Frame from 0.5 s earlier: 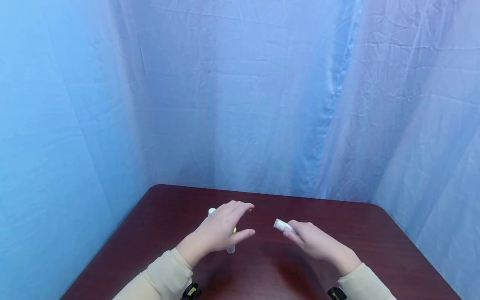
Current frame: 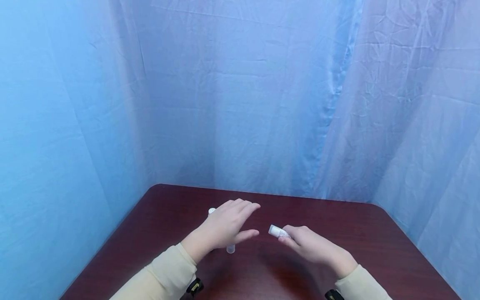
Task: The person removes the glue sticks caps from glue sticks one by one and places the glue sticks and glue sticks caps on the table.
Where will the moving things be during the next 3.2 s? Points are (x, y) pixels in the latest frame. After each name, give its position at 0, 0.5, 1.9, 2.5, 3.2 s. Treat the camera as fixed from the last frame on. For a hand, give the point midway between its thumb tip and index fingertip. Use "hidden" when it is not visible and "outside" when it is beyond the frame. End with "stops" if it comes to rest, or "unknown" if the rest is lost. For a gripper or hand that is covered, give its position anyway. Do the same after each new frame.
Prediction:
white glue stick: (283, 234) (280, 236) (273, 245) (272, 247) (269, 249)
clear plastic glue stick cap: (274, 230) (270, 231) (264, 243) (263, 246) (258, 248)
left hand: (260, 218) (265, 226) (266, 245) (263, 247) (258, 250)
right hand: (282, 240) (280, 242) (273, 252) (271, 254) (267, 258)

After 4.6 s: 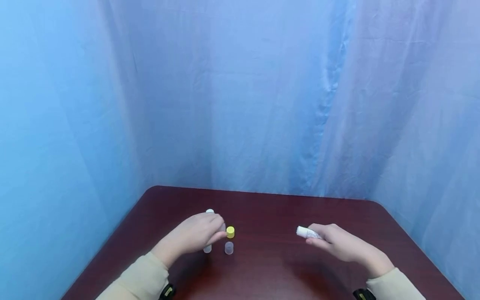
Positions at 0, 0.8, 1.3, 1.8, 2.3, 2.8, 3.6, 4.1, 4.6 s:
white glue stick: hidden (301, 235) (299, 237) (298, 238) (297, 237) (294, 235) (285, 234) stops
clear plastic glue stick cap: hidden (229, 228) (229, 229) (226, 227) (224, 226) (221, 226) (215, 228) (216, 233) (221, 241)

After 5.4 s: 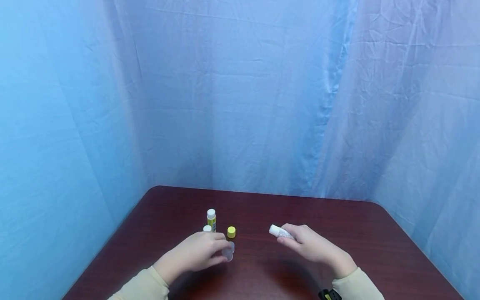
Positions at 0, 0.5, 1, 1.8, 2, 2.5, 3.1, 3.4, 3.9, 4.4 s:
white glue stick: (283, 233) (283, 233) (283, 233) (284, 233) (284, 233) (284, 234) (283, 235) (281, 231) (273, 231) (259, 232)
clear plastic glue stick cap: (227, 253) (226, 264) (228, 267) stops
left hand: (229, 254) (228, 263) (228, 268) (229, 271) (230, 271) (230, 270) (231, 255) (230, 242) (224, 229) (217, 223)
right hand: (281, 240) (281, 241) (281, 240) (282, 240) (282, 240) (282, 240) (280, 240) (277, 238) (270, 238) (257, 237)

